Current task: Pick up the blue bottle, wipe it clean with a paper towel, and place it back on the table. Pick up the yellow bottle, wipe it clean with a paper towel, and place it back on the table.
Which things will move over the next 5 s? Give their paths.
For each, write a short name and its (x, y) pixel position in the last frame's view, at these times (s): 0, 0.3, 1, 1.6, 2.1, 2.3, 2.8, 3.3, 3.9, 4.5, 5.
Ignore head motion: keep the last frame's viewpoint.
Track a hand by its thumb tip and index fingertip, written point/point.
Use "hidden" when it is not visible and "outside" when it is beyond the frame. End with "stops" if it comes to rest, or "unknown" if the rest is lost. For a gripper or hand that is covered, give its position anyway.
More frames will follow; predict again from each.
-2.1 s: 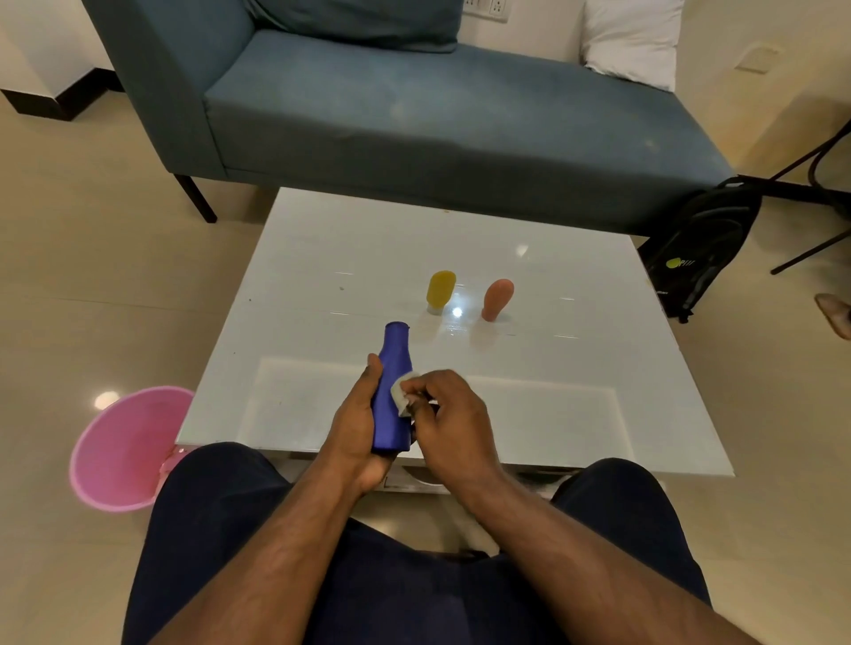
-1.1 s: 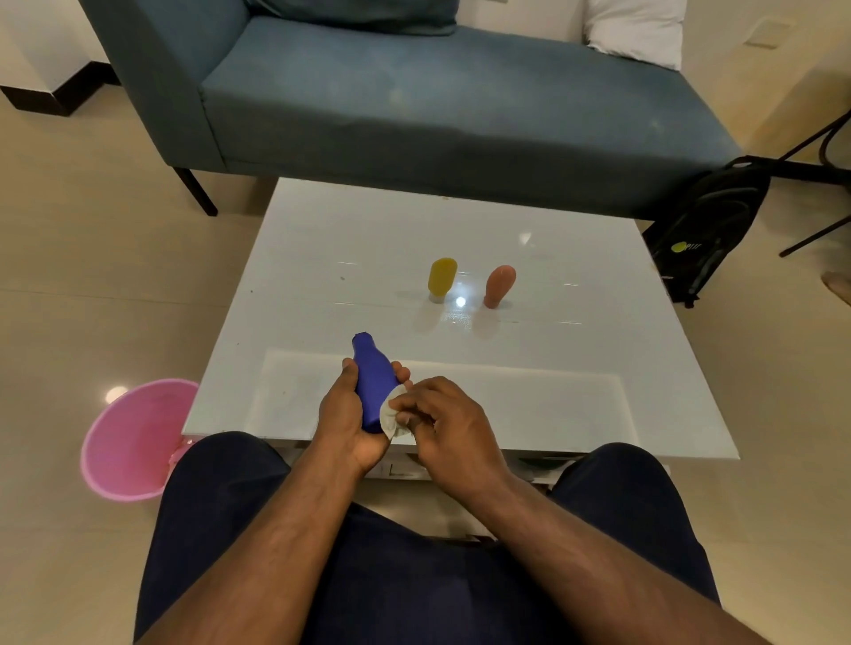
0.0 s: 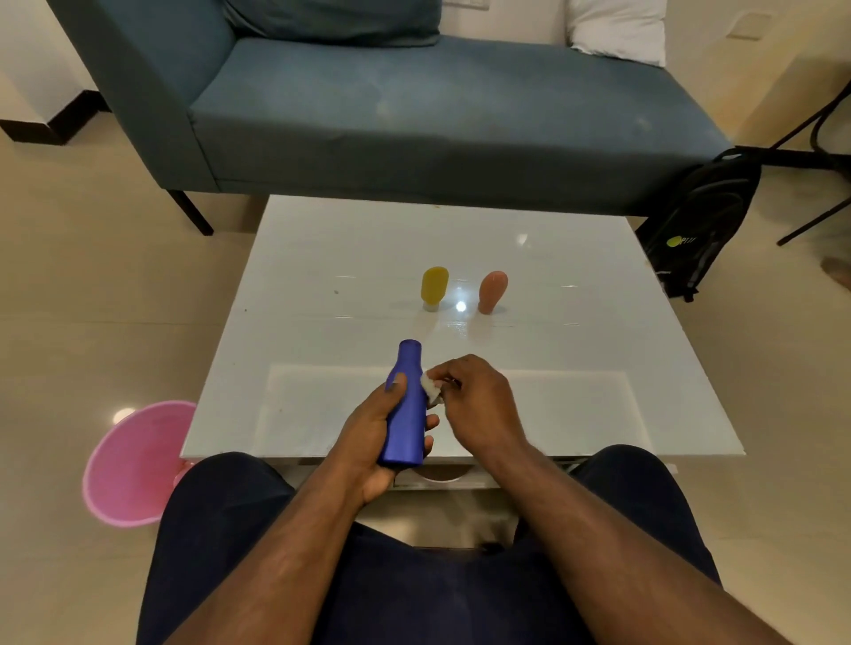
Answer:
blue bottle: (406, 404) (402, 398) (384, 304) (369, 284) stops
yellow bottle with white cap: (433, 287) (433, 287) (433, 287) (433, 287) (433, 287) (433, 287) (433, 287) (433, 287) (433, 351) (428, 406) (417, 414)
white paper towel: (431, 388) (481, 396) (480, 371) (476, 372) (474, 372) (475, 372) (475, 373) (475, 372) (475, 368) (458, 393) (410, 405)
left hand: (407, 383)/(418, 390) (412, 396)/(408, 384) (384, 318)/(374, 294) (366, 298)/(363, 276) (363, 300)/(358, 278) (366, 307)/(351, 275) (413, 332)/(401, 319) (443, 309)/(426, 284) (429, 367)/(431, 355) (403, 374)/(442, 403) (402, 382)/(447, 399)
right hand: (444, 379)/(434, 378) (482, 390)/(481, 378) (481, 365)/(479, 355) (477, 365)/(474, 354) (476, 367)/(473, 354) (475, 366)/(473, 354) (476, 367)/(473, 355) (477, 366)/(475, 354) (477, 361)/(474, 349) (463, 382)/(458, 370) (421, 412)/(410, 390)

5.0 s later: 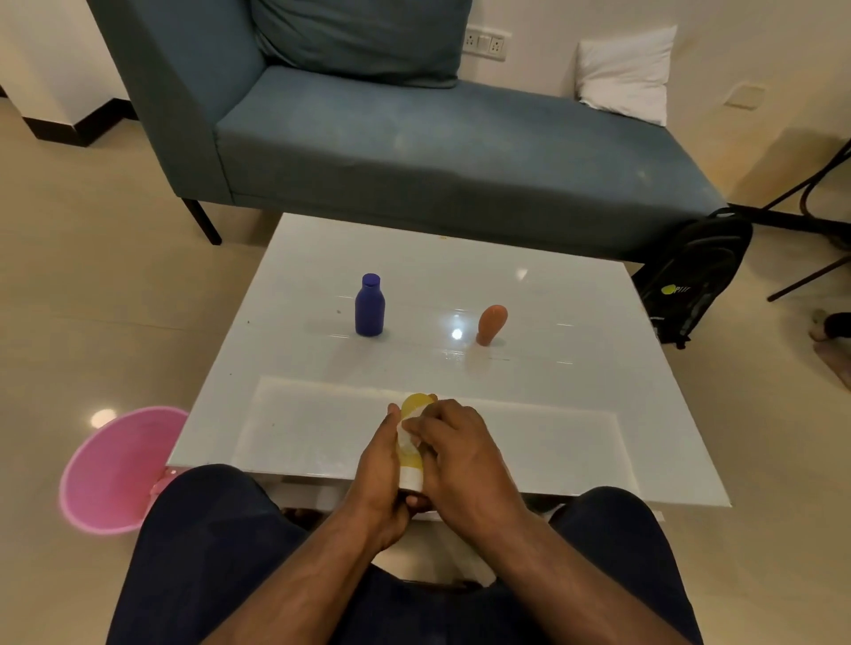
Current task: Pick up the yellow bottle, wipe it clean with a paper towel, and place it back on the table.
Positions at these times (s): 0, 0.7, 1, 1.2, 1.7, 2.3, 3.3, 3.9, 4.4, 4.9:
yellow bottle with white cap: (411, 440) (412, 448) (420, 445) (411, 438) (408, 434) (411, 439) (416, 449) (407, 438) (405, 429) (411, 420)
white paper towel: (406, 431) (406, 426) (427, 407) (402, 440) (406, 444) (414, 423) (425, 410) (409, 436) (399, 448) (396, 446)
left hand: (399, 407)/(442, 428) (383, 402)/(438, 423) (383, 403)/(433, 426) (380, 402)/(437, 418) (377, 398)/(438, 400) (378, 398)/(436, 414) (386, 402)/(435, 426) (387, 401)/(429, 420) (383, 402)/(424, 420) (371, 403)/(430, 420)
right hand: (416, 439)/(406, 416) (409, 453)/(403, 421) (425, 427)/(419, 399) (412, 478)/(403, 438) (415, 478)/(402, 441) (430, 429)/(416, 413) (435, 411)/(426, 397) (419, 453)/(407, 432) (415, 461)/(400, 442) (404, 459)/(390, 434)

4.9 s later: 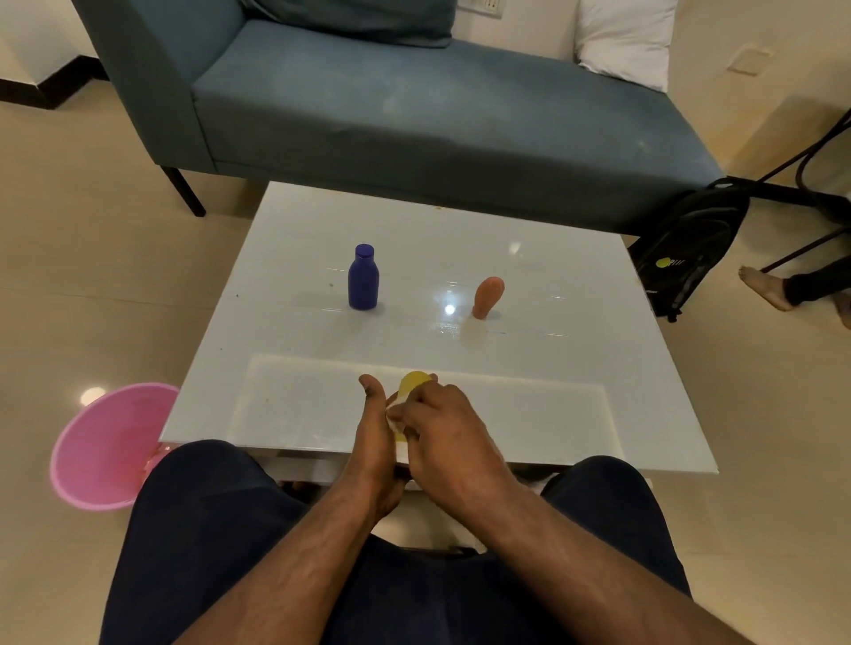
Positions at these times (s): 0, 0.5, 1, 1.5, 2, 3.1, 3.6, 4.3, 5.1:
yellow bottle with white cap: (410, 392) (411, 393) (407, 412) (401, 404) (406, 397) (410, 414) (407, 389) (409, 420) (408, 414)
white paper towel: (395, 419) (398, 417) (406, 419) (398, 430) (399, 410) (418, 390) (393, 414) (412, 377) (422, 385)
left hand: (368, 376)/(428, 392) (371, 377)/(430, 394) (380, 376)/(425, 386) (373, 374)/(416, 383) (380, 372)/(419, 373) (394, 381)/(414, 372) (376, 376)/(426, 391) (380, 374)/(431, 396) (393, 378)/(418, 392)
right hand: (403, 431)/(389, 407) (412, 412)/(399, 395) (421, 425)/(405, 415) (413, 440)/(393, 422) (408, 426)/(396, 404) (427, 392)/(415, 385) (401, 434)/(386, 416) (413, 398)/(401, 377) (437, 394)/(421, 380)

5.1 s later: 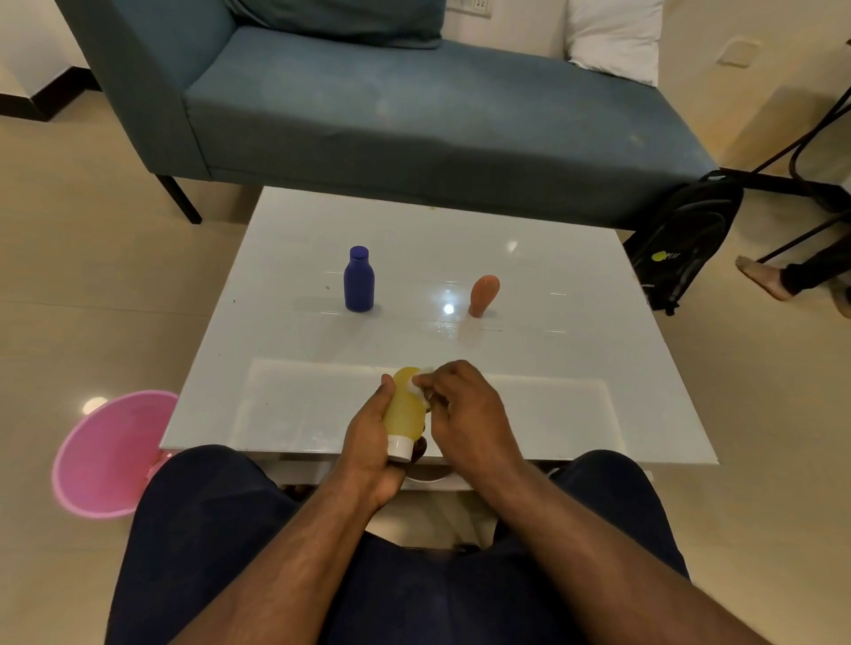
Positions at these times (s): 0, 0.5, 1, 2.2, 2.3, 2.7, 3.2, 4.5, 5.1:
white paper towel: (419, 384) (411, 386) (412, 373) (426, 376) (423, 380) (421, 394) (413, 406) (386, 413) (412, 393)
left hand: (390, 379)/(415, 392) (390, 381)/(417, 371) (377, 373)/(427, 390) (406, 381)/(423, 390) (405, 382)/(423, 390) (396, 378)/(413, 387) (392, 378)/(414, 389) (370, 379)/(421, 383) (389, 377)/(428, 387)
right hand: (434, 393)/(418, 380) (423, 390)/(411, 378) (418, 385)/(408, 367) (446, 374)/(424, 365) (446, 374)/(423, 367) (440, 393)/(422, 385) (429, 403)/(414, 392) (384, 440)/(372, 418) (424, 390)/(415, 377)

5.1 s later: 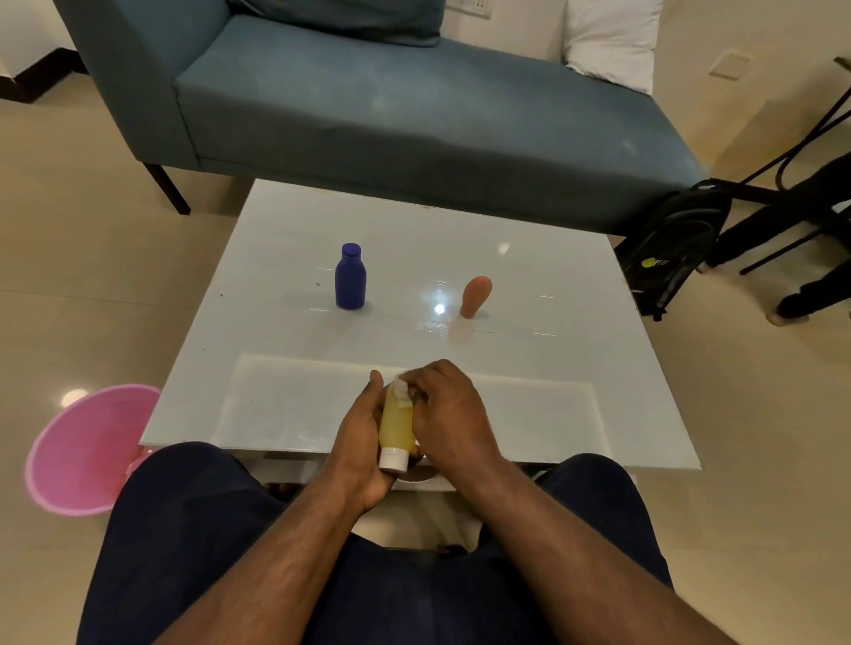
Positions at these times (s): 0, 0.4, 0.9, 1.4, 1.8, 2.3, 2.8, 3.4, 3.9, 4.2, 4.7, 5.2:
yellow bottle with white cap: (396, 426) (401, 422) (388, 398) (386, 398) (386, 400) (391, 400) (386, 404) (393, 403) (404, 413) (404, 411) (397, 411) (396, 404)
white paper towel: (402, 394) (406, 399) (441, 397) (410, 387) (405, 387) (407, 377) (396, 397) (409, 392) (434, 405) (434, 400) (422, 407) (411, 414)
left hand: (379, 377)/(418, 387) (393, 387)/(413, 378) (369, 375)/(389, 384) (381, 373)/(400, 385) (380, 375)/(399, 386) (384, 373)/(406, 386) (384, 375)/(405, 386) (382, 373)/(395, 383) (394, 380)/(377, 390) (393, 380)/(374, 389) (390, 378)/(369, 385) (396, 388)/(383, 374)
right hand: (413, 390)/(404, 377) (417, 396)/(407, 388) (446, 390)/(439, 382) (431, 386)/(416, 374) (417, 386)/(404, 377) (423, 386)/(406, 372) (407, 389)/(395, 375) (418, 379)/(406, 371) (435, 382)/(425, 370) (444, 379)/(434, 371) (428, 390)/(417, 386) (419, 396)/(407, 392)

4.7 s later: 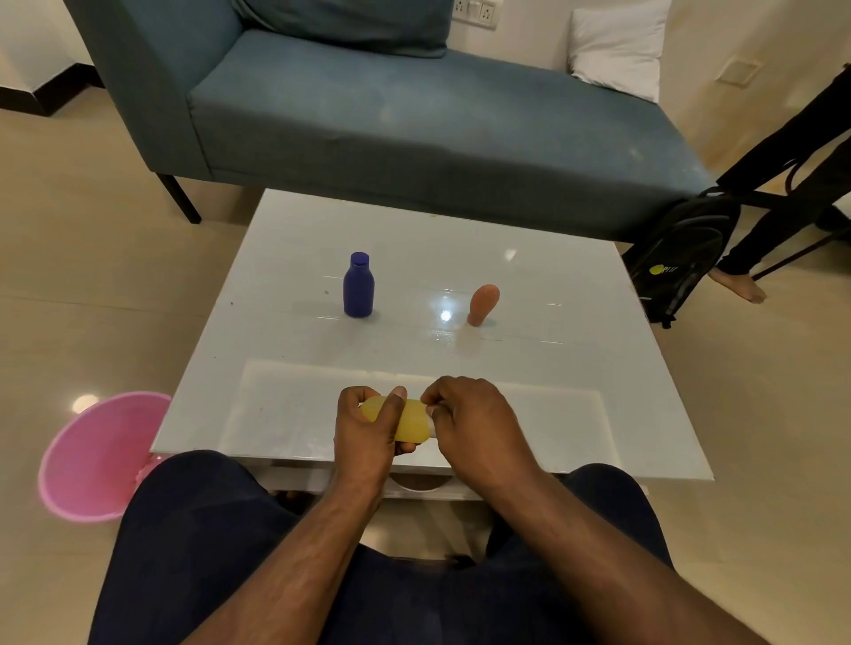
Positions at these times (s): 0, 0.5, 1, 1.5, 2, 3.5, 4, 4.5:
yellow bottle with white cap: (406, 420) (404, 412) (392, 400) (381, 413) (373, 427) (412, 427) (404, 422) (396, 422)
white paper towel: (431, 416) (420, 423) (416, 424) (409, 430) (384, 423) (420, 385) (415, 382) (403, 390)
left hand: (398, 387)/(377, 393) (405, 396)/(391, 383) (386, 390)/(388, 369) (362, 370)/(379, 387) (366, 381)/(392, 392) (403, 388)/(424, 401) (390, 384)/(414, 395) (389, 385)/(417, 398)
right hand: (437, 399)/(425, 396) (427, 405)/(416, 402) (428, 410)/(415, 406) (414, 422)/(405, 416) (400, 419)/(383, 413) (432, 391)/(422, 382) (421, 403)/(412, 395) (413, 397)/(406, 390)

